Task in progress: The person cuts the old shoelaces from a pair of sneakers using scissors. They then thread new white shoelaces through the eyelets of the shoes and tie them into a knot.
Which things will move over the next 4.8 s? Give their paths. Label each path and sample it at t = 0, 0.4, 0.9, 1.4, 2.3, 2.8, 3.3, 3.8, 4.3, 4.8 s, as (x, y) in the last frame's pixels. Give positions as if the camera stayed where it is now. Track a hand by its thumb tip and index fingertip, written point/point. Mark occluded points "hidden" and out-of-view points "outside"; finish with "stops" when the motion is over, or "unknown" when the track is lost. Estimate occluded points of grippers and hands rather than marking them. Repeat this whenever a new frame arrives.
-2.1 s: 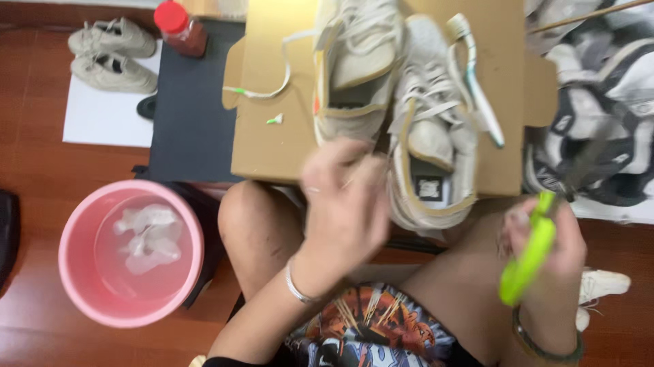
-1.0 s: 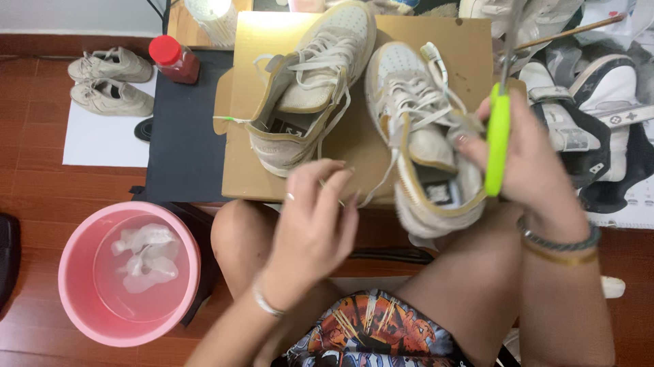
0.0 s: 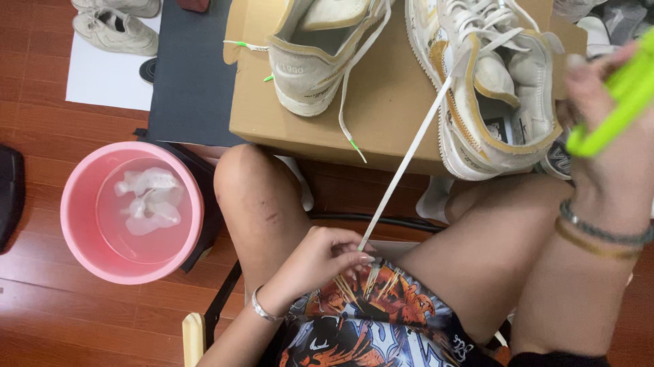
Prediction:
green-handled scissors: (628, 87) (549, 251) (424, 292) (418, 297) (413, 297) (410, 301) (410, 298) (401, 298) (402, 297) (402, 304)
white shoelace with green tips: (407, 158) (393, 144) (384, 130) (384, 136) (388, 140) (394, 140) (394, 138) (395, 137) (406, 139) (393, 140)
left hand: (369, 256)/(370, 251) (392, 251)/(403, 241) (400, 251)/(408, 196) (404, 261)/(414, 202) (403, 245)/(400, 245) (405, 246)/(400, 249) (397, 226)/(392, 238) (392, 217)/(392, 230) (387, 220)/(388, 232) (383, 218)/(389, 231)
right hand: (576, 86)/(606, 72) (504, 276)/(503, 260) (422, 327)/(404, 284) (419, 338)/(398, 285) (394, 321)/(399, 287) (400, 323)/(395, 279) (397, 319)/(393, 282) (391, 317)/(390, 279) (384, 324)/(392, 277) (393, 341)/(404, 279)

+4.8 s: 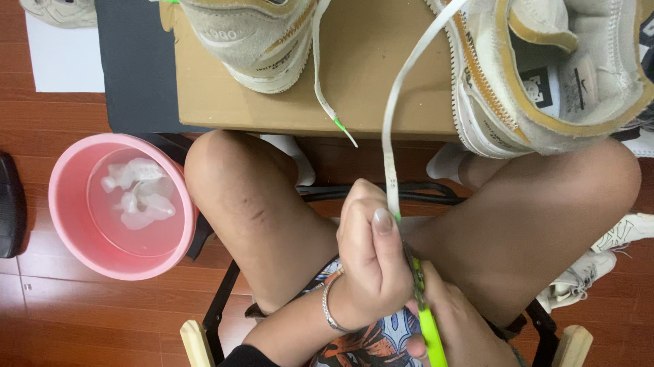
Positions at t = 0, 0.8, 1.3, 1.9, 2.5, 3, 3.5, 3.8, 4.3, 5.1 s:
green-handled scissors: (419, 285) (412, 279) (413, 280) (410, 276) (410, 276) (417, 277) (413, 275) (409, 276) (418, 275) (418, 293)
white shoelace with green tips: (389, 107) (384, 109) (390, 110) (387, 110) (393, 111) (396, 110) (399, 111) (408, 111) (393, 108) (396, 114)
left hand: (383, 212)/(392, 226) (388, 218)/(393, 234) (394, 223)/(398, 238) (394, 229)/(396, 242) (397, 234)/(396, 246) (405, 235)/(401, 245) (399, 219)/(399, 230) (390, 225)/(393, 234) (400, 230)/(401, 234) (389, 202)/(387, 221)
right hand: (411, 326)/(420, 257) (396, 305)/(400, 259) (390, 313)/(404, 266) (385, 309)/(402, 261) (392, 300)/(401, 262) (395, 307)/(409, 256) (394, 318)/(398, 262) (396, 329)/(405, 251) (401, 313)/(403, 261) (410, 345)/(392, 282)

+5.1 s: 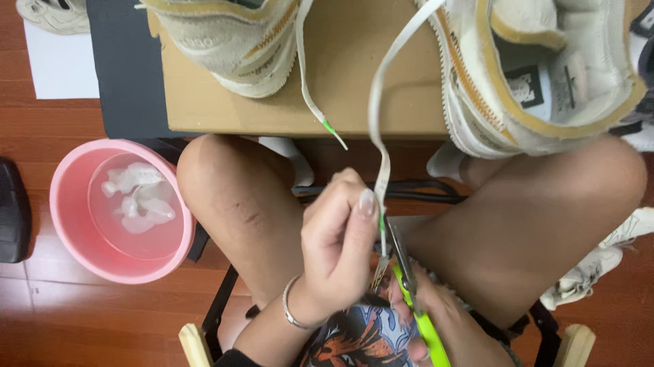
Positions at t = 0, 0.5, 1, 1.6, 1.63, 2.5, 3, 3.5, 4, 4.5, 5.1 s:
green-handled scissors: (411, 291) (396, 278) (395, 280) (401, 274) (402, 274) (485, 256) outside outside outside outside (608, 125)
white sneaker with tan trim: (533, 67) (533, 67) (533, 67) (533, 67) (533, 67) (533, 67) outside outside outside (379, 64) (379, 64)
white shoelace with green tips: (374, 112) (389, 107) (378, 107) (387, 104) (384, 104) (387, 40) (392, 19) (392, 19) outside (550, 10) (489, 102)
left hand: (370, 201)/(371, 220) (368, 211)/(373, 228) (374, 219)/(377, 234) (386, 225)/(382, 241) (386, 226)/(382, 241) (342, 60)/(335, 41) (558, 145)/outside (320, 87)/(398, 19) (401, 64)/outside (425, 124)/(445, 74) (425, 234)/(455, 207)
right hand: (403, 343)/(386, 280) (383, 329)/(375, 270) (382, 305)/(373, 265) (383, 319)/(393, 251) (384, 318)/(392, 253) (501, 269)/(439, 283) outside/(624, 144) outside outside (518, 104)/(556, 83) (483, 175)/(526, 162)

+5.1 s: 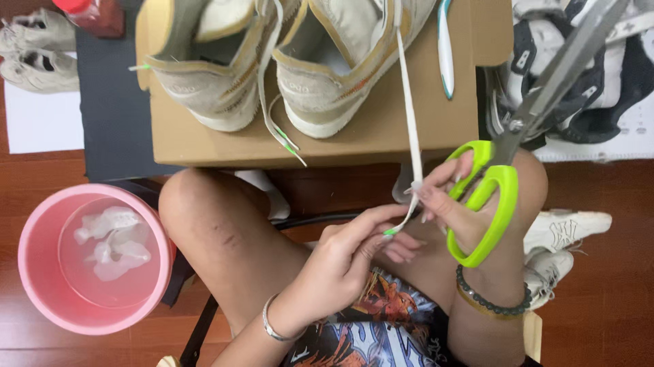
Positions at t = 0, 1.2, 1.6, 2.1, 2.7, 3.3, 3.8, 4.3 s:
green-handled scissors: (509, 143) (411, 312) (410, 314) (414, 303) (400, 304) (409, 298) (406, 291) (411, 291)
white shoelace with green tips: (411, 122) (369, 134) (372, 137) (387, 143) (395, 146) (385, 146) (395, 146) (403, 147)
left hand: (384, 237)/(405, 212) (387, 259)/(378, 186) (389, 264)/(384, 186) (375, 230)/(374, 232) (387, 238)/(391, 248) (383, 245)/(386, 246) (380, 238)/(389, 246) (389, 248)/(393, 256)
right hand: (427, 187)/(459, 175) (411, 342)/(377, 282) (392, 326)/(383, 297) (398, 334)/(406, 308) (379, 328)/(390, 271) (392, 347)/(414, 273) (380, 320)/(419, 270) (377, 324)/(417, 272)

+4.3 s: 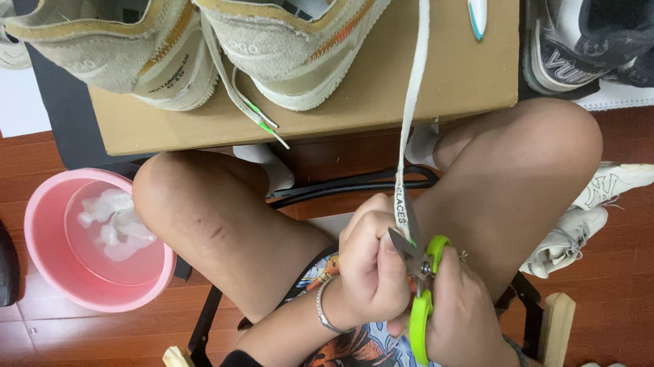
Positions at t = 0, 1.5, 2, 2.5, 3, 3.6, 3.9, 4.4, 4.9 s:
green-handled scissors: (425, 271) (438, 278) (430, 282) (432, 284) (469, 260) outside outside hidden hidden
white sneaker with tan trim: (125, 47) (125, 47) (125, 47) (125, 47) (125, 47) (125, 47) (125, 47) outside outside
white shoelace with green tips: (409, 112) (406, 105) (399, 98) (392, 88) (406, 79) hidden hidden hidden hidden
white shoelace with green tips: (217, 61) (217, 61) (217, 61) (217, 61) (217, 61) (217, 61) (217, 61) (217, 61) outside
left hand: (395, 238)/(402, 244) (409, 235)/(408, 246) (411, 231)/(409, 243) (412, 234)/(410, 243) (426, 239)/(420, 250) (373, 188)/(368, 143) (250, 89)/(238, 19) outside outside
right hand: (387, 307)/(432, 250) (411, 309)/(419, 265) (395, 240)/(394, 258) (415, 331)/(408, 272) (432, 292)/(430, 269) (489, 32)/(530, 55) (462, 8)/(520, 8) outside outside

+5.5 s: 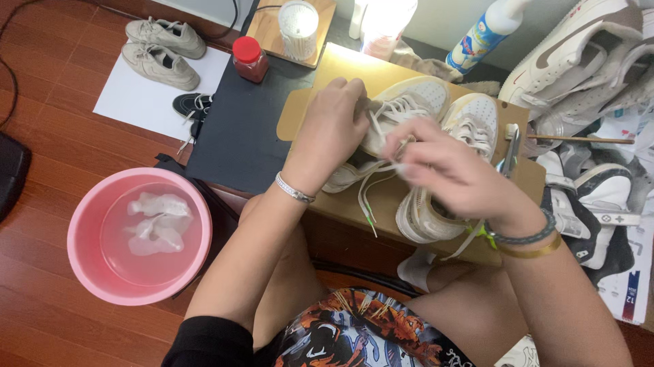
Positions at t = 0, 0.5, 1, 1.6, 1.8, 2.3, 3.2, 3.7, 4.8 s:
white sneaker with tan trim: (386, 124) (383, 126) (381, 123) (382, 129) (376, 126) (376, 126) (381, 125) (373, 125) (385, 132)
white shoelace with green tips: (386, 124) (390, 116) (398, 109) (468, 139) (411, 109) (335, 111) (385, 112) (357, 128) (336, 208)
left hand: (361, 109)/(357, 101) (366, 108)/(360, 97) (362, 107)/(357, 103) (361, 122)/(366, 94) (397, 114)/(400, 87) (279, 113)/(305, 98) (376, 129)/(371, 119) (347, 102)/(360, 106) (373, 115)/(381, 83)
right hand: (411, 174)/(414, 180) (383, 135)/(408, 99) (399, 150)/(390, 144) (555, 83)/(548, 79) (474, 90)/(463, 72) (415, 147)/(419, 141) (417, 131)/(424, 104) (387, 136)/(396, 130) (345, 306)/(339, 284)

